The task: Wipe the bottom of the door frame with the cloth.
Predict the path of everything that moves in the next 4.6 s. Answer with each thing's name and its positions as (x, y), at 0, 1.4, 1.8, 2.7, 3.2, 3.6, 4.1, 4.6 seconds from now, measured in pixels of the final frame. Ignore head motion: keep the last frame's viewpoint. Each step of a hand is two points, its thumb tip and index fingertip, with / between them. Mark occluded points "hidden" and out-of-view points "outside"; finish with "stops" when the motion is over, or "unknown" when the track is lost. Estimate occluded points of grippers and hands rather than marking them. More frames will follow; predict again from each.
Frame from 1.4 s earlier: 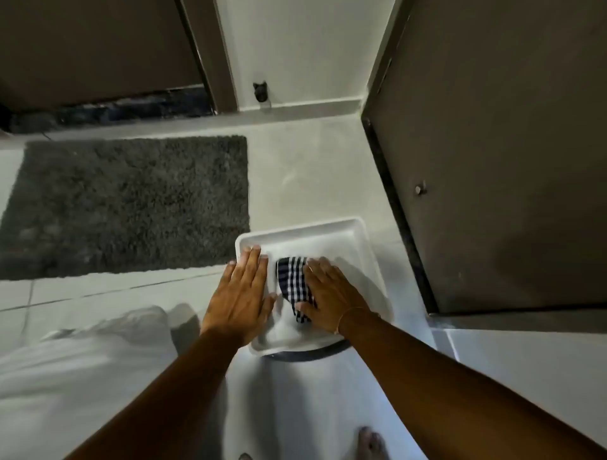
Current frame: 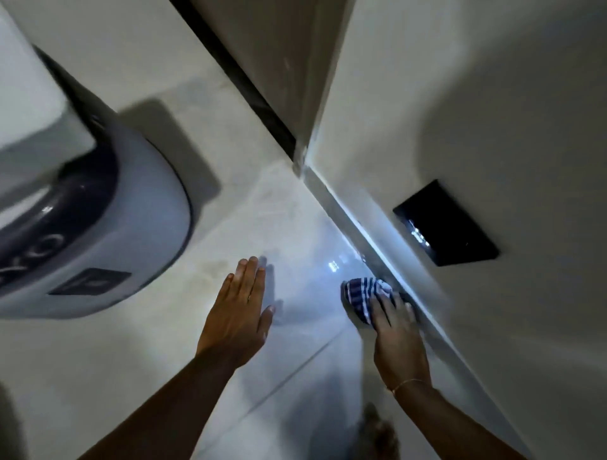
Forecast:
navy and white checkered cloth: (368, 298) (314, 217) (273, 165) (350, 267) (362, 283) (279, 173) (356, 274) (389, 317)
left hand: (275, 303)/(261, 266) (269, 268)/(244, 230) (271, 269)/(242, 231) (289, 291)/(261, 250) (288, 290)/(260, 248) (277, 273)/(246, 236) (292, 294)/(264, 252) (321, 322)/(295, 276)
right hand: (390, 341)/(379, 305) (324, 247)/(316, 215) (282, 190)/(277, 165) (345, 298)/(348, 268) (368, 321)/(359, 280) (291, 199)/(281, 169) (361, 306)/(353, 273) (398, 345)/(392, 317)

